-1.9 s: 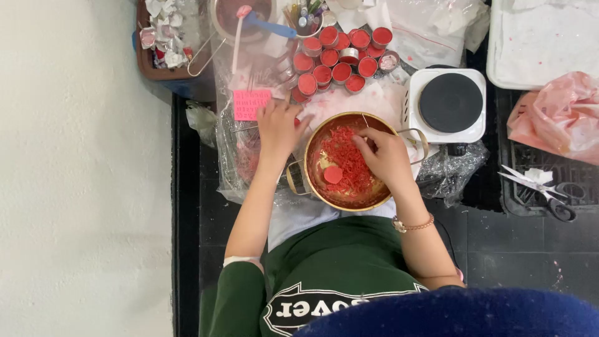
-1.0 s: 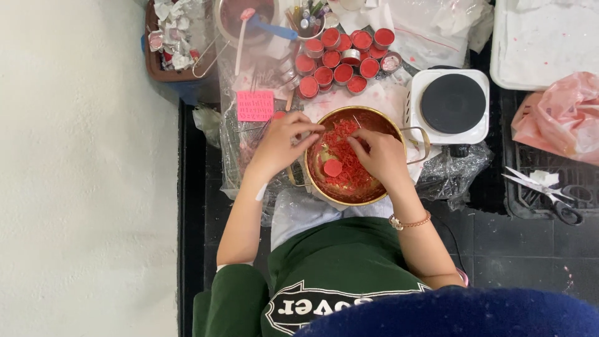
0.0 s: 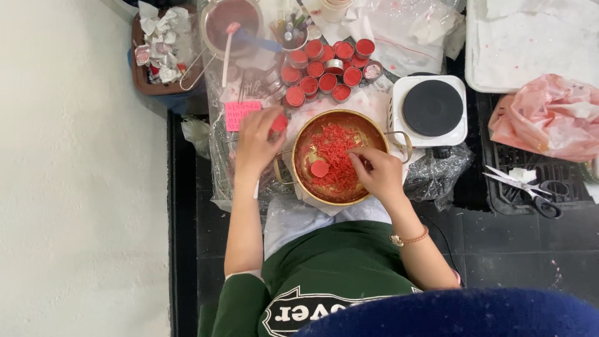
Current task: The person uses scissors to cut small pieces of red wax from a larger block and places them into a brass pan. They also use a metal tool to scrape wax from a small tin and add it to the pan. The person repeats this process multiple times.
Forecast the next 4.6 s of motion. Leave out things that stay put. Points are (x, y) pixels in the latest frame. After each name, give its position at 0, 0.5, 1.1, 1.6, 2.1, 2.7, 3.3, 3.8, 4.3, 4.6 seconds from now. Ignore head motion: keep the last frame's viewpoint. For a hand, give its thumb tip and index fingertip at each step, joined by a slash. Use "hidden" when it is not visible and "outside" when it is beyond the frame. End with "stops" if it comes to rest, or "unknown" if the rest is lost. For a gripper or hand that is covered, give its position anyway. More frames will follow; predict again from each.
red wax disc: (319, 168) (319, 168) (319, 168) hidden hidden hidden (333, 177) (327, 175) (321, 173) (319, 173)
small metal tin of red wax: (279, 123) (324, 76) stops
thin metal tool: (382, 104) (401, 55) hidden hidden (368, 141) (366, 142) (373, 151) (319, 141) (314, 150) (320, 152)
left hand: (286, 131)/(281, 107) (330, 89)/(329, 61) (312, 139)/(308, 120) (346, 179)/(349, 157) (330, 164)/(338, 154) (323, 163)/(323, 159) (343, 180)/(339, 168) (312, 163)/(312, 155) (310, 168)/(314, 156) (304, 165)/(301, 159)
right hand: (350, 156)/(350, 151) (391, 81)/(392, 75) (392, 76)/(394, 78) (372, 116)/(374, 113) (348, 165)/(351, 161) (342, 160)/(342, 154) (342, 169)/(344, 136) (433, 163)/(456, 161) (447, 162)/(446, 165) (456, 160)/(444, 168)

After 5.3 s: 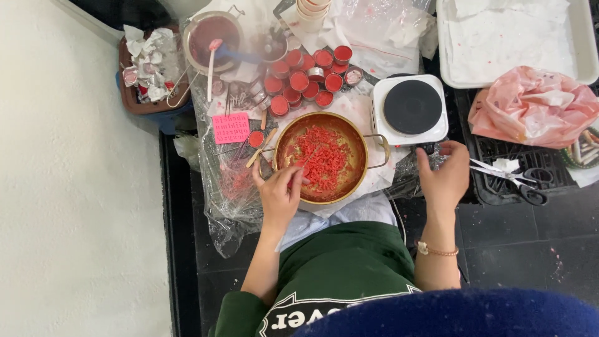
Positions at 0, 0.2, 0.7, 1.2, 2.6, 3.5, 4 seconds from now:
red wax disc: (299, 173) (300, 173) (299, 169) (301, 169) (313, 157) (305, 168) (301, 165)
thin metal tool: (315, 155) (317, 153) (329, 155) (340, 156) (330, 151) (302, 110) hidden
left hand: (301, 171)/(302, 170) (301, 171)/(301, 171) (296, 164)/(292, 159) (312, 178)/(298, 158) (307, 165)/(299, 153) (305, 176)/(296, 163) (301, 174)/(291, 158)
right hand: (421, 149)/(444, 146) (419, 151)/(439, 148) (410, 150)/(434, 137) (350, 153)/(339, 156) (322, 163)/(343, 160) (314, 97)/(305, 99) (312, 119)/(310, 98)

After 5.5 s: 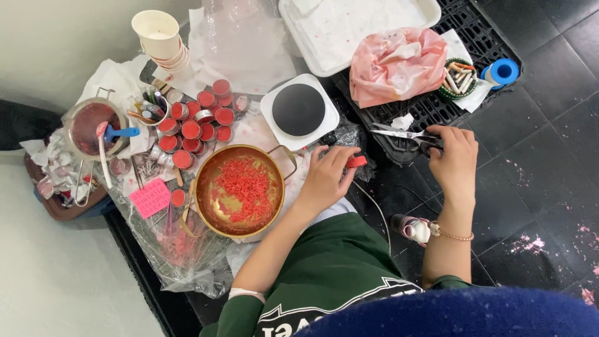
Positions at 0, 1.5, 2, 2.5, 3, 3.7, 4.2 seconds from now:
black-handled scissors: (417, 137) (241, 211) (231, 219) (243, 218) (246, 216) (232, 224) (230, 220)
red wax disc: (356, 162) (231, 196) (236, 196) (237, 191) (233, 190) (238, 191) (232, 195)
left hand: (355, 170)/(357, 151) (229, 201)/(221, 191) (233, 199)/(227, 188) (234, 195)/(231, 188) (231, 192)/(225, 181) (230, 194)/(226, 186) (228, 196)/(222, 187)
right hand: (435, 152)/(430, 130) (259, 221)/(252, 203) (249, 230)/(244, 223) (253, 232)/(256, 230) (256, 229)/(262, 229) (255, 238)/(245, 218) (246, 238)/(244, 217)

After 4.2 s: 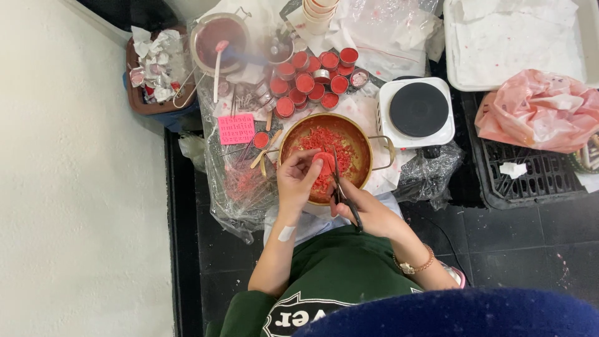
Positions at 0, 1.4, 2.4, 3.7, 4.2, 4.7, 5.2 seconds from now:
red wax disc: (324, 163) (321, 156) (331, 169) (305, 163) (307, 162) (316, 154) (322, 156)
left hand: (319, 162)/(317, 151) (319, 157)/(316, 147) (329, 161)/(332, 160) (322, 153)/(318, 136) (320, 153)/(317, 145) (318, 157)/(311, 139) (317, 157)/(318, 146)
right hand: (334, 211)/(329, 189) (334, 201)/(335, 204) (343, 193)/(329, 194) (340, 191)/(337, 199) (337, 196)/(335, 205) (349, 193)/(332, 203) (332, 203)/(329, 201)

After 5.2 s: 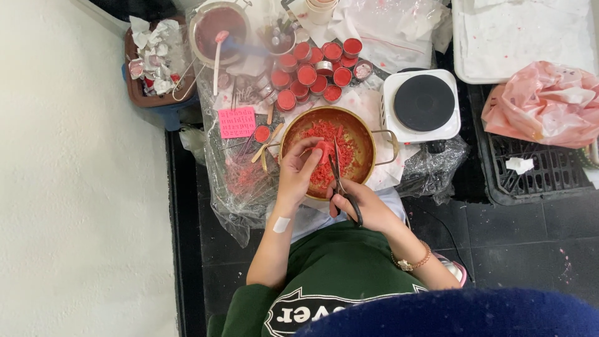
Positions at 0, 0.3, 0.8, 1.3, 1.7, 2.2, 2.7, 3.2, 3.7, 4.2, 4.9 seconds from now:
black-handled scissors: (338, 183) (337, 182) (339, 177) (337, 178) (337, 179) (337, 175) (335, 183) (336, 182) (340, 175) (339, 178) (352, 177)
red wax disc: (324, 151) (321, 160) (316, 153) (325, 160) (322, 157) (317, 152) (319, 150) (322, 151) (326, 152) (316, 153) (310, 166)
left hand: (318, 152)/(319, 140) (321, 158)/(328, 142) (314, 151)/(314, 138) (323, 158)/(321, 151) (319, 155)/(319, 148) (311, 149)/(314, 142) (319, 156)/(316, 141) (325, 157)/(319, 147) (327, 158)/(326, 144) (317, 156)/(314, 146) (366, 102)/(370, 95)
right hand: (333, 199)/(330, 197) (333, 198)/(328, 196) (345, 189)/(329, 195) (333, 194)/(328, 193) (328, 191)/(333, 198) (339, 187)/(333, 196) (334, 200)/(328, 198) (328, 192)/(330, 198) (334, 184)/(336, 195) (335, 190)/(334, 195) (362, 184)/(342, 194)

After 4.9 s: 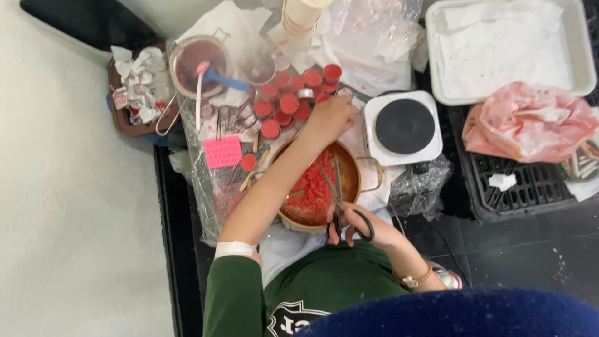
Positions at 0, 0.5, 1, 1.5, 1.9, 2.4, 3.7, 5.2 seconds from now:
black-handled scissors: (339, 201) (337, 205) (337, 204) (340, 205) (338, 204) (339, 205) (337, 205) (355, 169)
small metal tin of red wax: (289, 104) (289, 104) (289, 104) (289, 104) (289, 104) (289, 104) (313, 132) (307, 152)
left hand: (350, 121)/(353, 114) (331, 135)/(328, 129) (342, 126)/(344, 124) (355, 127)/(351, 125) (348, 124)/(349, 125) (317, 178)/(317, 172) (313, 152)/(315, 121) (298, 143)/(317, 151)
right hand: (349, 209)/(330, 218) (346, 211)/(332, 225) (346, 214)/(331, 225) (347, 215)/(333, 226) (346, 213)/(333, 224) (346, 215)/(332, 225) (342, 215)/(330, 225) (347, 187)/(357, 161)

